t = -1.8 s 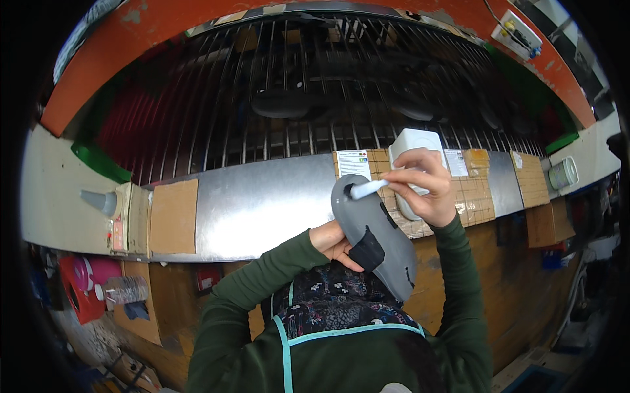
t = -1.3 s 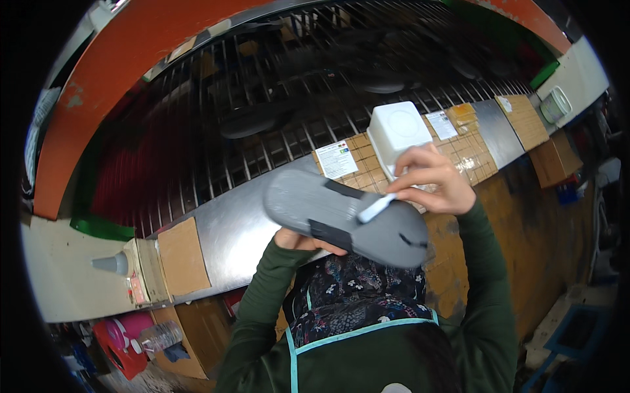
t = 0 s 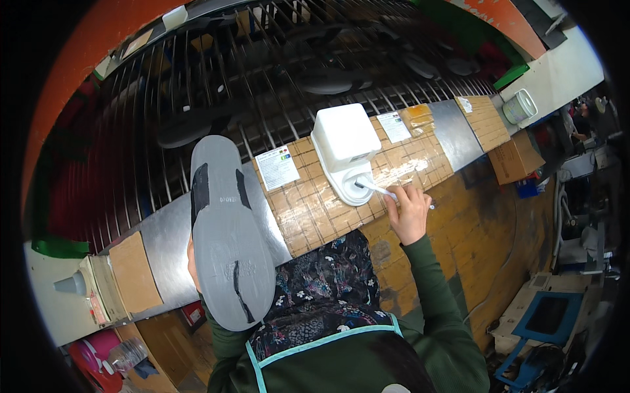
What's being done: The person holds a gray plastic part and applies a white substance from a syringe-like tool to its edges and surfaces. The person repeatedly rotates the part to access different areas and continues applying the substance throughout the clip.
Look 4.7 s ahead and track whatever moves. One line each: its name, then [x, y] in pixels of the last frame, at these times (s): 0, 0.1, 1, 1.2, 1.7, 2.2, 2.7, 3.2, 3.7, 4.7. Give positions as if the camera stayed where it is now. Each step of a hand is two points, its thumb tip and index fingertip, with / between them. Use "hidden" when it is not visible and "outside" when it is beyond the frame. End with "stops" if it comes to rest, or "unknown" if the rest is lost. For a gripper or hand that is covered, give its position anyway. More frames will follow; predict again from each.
gray flip-flop with black strap: [227, 231] [225, 236] [279, 205] [282, 195] [282, 201] [286, 204] [285, 205] [285, 206] [281, 203] [273, 192]
white brush with dark bristles: [382, 191] [380, 190] [370, 184] [341, 205] [316, 186] [320, 169] [316, 176] [320, 171] [317, 177] [313, 193]
left hand: [216, 242]/[208, 215] [221, 250]/[205, 224] [263, 214]/[257, 199] [272, 215]/[261, 203] [283, 231]/[267, 220] [283, 235]/[269, 223] [281, 233]/[269, 222] [283, 234]/[269, 223] [279, 230]/[264, 220] [270, 221]/[254, 210]
right hand: [388, 197]/[392, 192] [387, 195]/[390, 191] [376, 196]/[378, 190] [354, 213]/[354, 201] [334, 198]/[332, 184] [337, 179]/[337, 162] [338, 180]/[334, 166] [340, 176]/[338, 160] [339, 180]/[335, 165] [336, 191]/[330, 178]

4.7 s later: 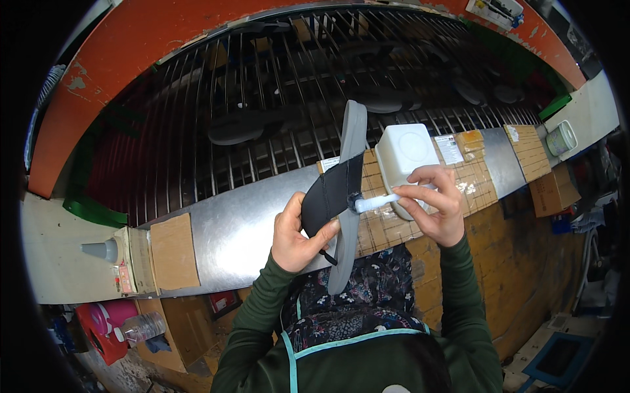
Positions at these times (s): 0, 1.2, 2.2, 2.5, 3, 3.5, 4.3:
gray flip-flop with black strap: [343, 195] [330, 184] [325, 191] [318, 187] [302, 176] [311, 176] [305, 169]
white brush with dark bristles: [379, 201] [371, 211] [364, 195] [366, 180] [374, 224] [367, 191] [371, 202]
left hand: [337, 221]/[322, 209] [327, 203]/[311, 189] [322, 217]/[301, 175] [316, 208]/[290, 174] [314, 200]/[286, 180] [323, 208]/[297, 191] [319, 198]/[291, 180]
right hand: [399, 202]/[397, 189] [389, 210]/[387, 198] [377, 208]/[372, 196] [381, 197]/[377, 188] [382, 231]/[380, 219] [380, 200]/[378, 188] [385, 206]/[383, 195]

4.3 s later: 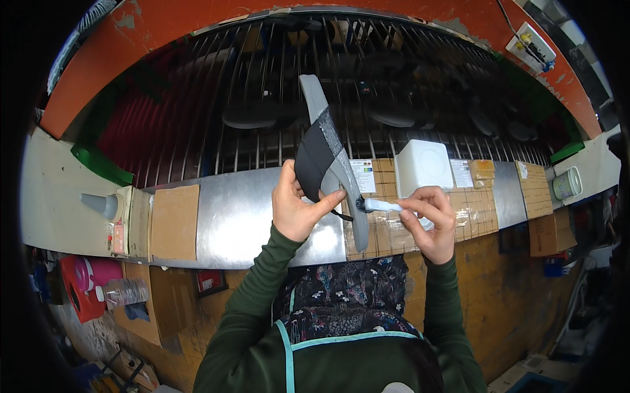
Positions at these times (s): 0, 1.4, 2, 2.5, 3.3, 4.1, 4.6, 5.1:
gray flip-flop with black strap: [332, 162] [339, 154] [355, 166] [353, 165] [337, 169] [302, 175] [317, 180] [318, 196]
white brush with dark bristles: [387, 206] [397, 193] [397, 175] [389, 174] [374, 179] [332, 201] [349, 192] [360, 138]
left hand: [340, 193]/[316, 171] [339, 153]/[329, 149] [338, 151]/[344, 159] [331, 152]/[344, 161] [317, 166]/[336, 171] [277, 183]/[296, 168] [289, 180]/[307, 162] [297, 195]/[315, 171]
right hand: [399, 213]/[400, 202] [412, 201]/[414, 188] [416, 182]/[417, 169] [409, 175]/[408, 163] [393, 173]/[387, 162] [358, 216]/[352, 203] [364, 210]/[365, 194] [366, 163]/[367, 150]

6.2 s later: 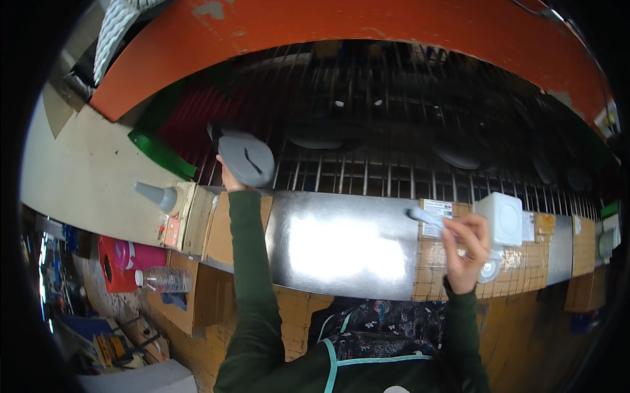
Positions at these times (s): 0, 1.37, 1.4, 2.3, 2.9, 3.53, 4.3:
white brush with dark bristles: [432, 220] [492, 272] [496, 274] [492, 272] [492, 275] [475, 275] [513, 248]
gray flip-flop with black strap: [328, 136] [321, 140] [325, 140] [395, 248] [389, 251] [436, 262] [444, 269]
left hand: [221, 154]/[234, 144] [268, 134]/[261, 132] [274, 130]/[267, 126] [361, 261]/[356, 249] [331, 252]/[361, 228] [403, 272]/[437, 252] [419, 312]/[447, 271]
right hand: [441, 232]/[443, 221] [490, 285]/[491, 280] [494, 288]/[496, 283] [498, 281]/[499, 279] [497, 282]/[492, 283] [483, 286]/[493, 277] [512, 263]/[518, 254]

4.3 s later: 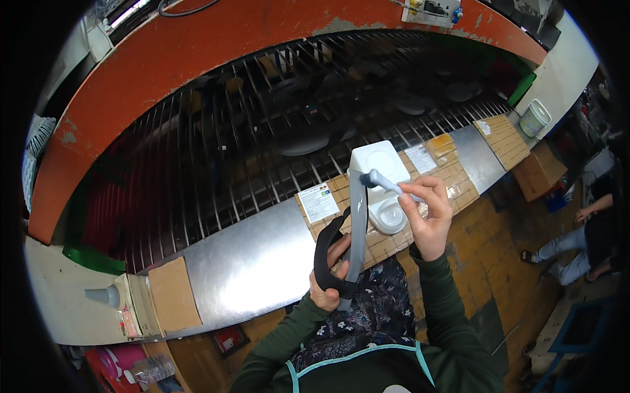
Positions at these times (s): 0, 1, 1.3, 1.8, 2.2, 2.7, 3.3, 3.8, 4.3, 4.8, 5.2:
white brush with dark bristles: [389, 185] [398, 203] [396, 205] [393, 207] [386, 210] [380, 214] [372, 220] [373, 221] [361, 213] [347, 253] [347, 232]
gray flip-flop with black strap: [348, 241] [355, 245] [352, 246] [350, 245] [346, 238] [343, 234] [339, 228] [341, 230] [327, 235] [311, 234] [314, 234]
left hand: [331, 289]/[344, 241] [332, 289]/[358, 254] [330, 283]/[351, 240] [325, 269]/[345, 233] [318, 256]/[336, 222] [309, 243]/[335, 214] [303, 233]/[332, 202] [284, 232]/[333, 198] [272, 234]/[314, 208] [276, 238]/[295, 202] [285, 239]/[301, 205]
right hand: [398, 198]/[399, 186] [411, 207]/[413, 196] [408, 210]/[411, 198] [406, 212]/[407, 200] [399, 214]/[401, 201] [394, 218]/[395, 204] [389, 222]/[389, 209] [385, 216]/[385, 205] [376, 224]/[375, 213] [360, 259]/[357, 250] [363, 241]/[363, 230]

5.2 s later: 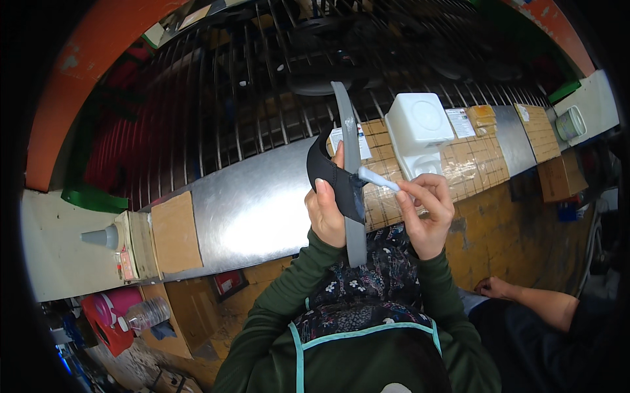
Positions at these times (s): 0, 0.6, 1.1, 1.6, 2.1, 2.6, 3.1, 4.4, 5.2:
white brush with dark bristles: [382, 181] [388, 179] [385, 184] [382, 190] [383, 200] [390, 170] [389, 181] [383, 159] [395, 203]
gray flip-flop with black strap: [346, 177] [352, 172] [351, 167] [347, 160] [346, 157] [353, 160] [351, 159] [341, 165] [314, 155]
left hand: [314, 178]/[336, 142] [323, 170]/[345, 137] [318, 163]/[342, 130] [313, 154]/[337, 122] [308, 150]/[335, 117] [319, 157]/[345, 125] [318, 154]/[343, 124] [284, 167]/[323, 134] [355, 210]/[282, 119]
right hand: [398, 195]/[401, 182] [404, 189]/[407, 173] [403, 194]/[406, 178] [401, 198]/[402, 183] [402, 202]/[403, 187] [411, 180]/[413, 164] [408, 189]/[409, 174] [396, 182]/[392, 171] [411, 211]/[406, 200]

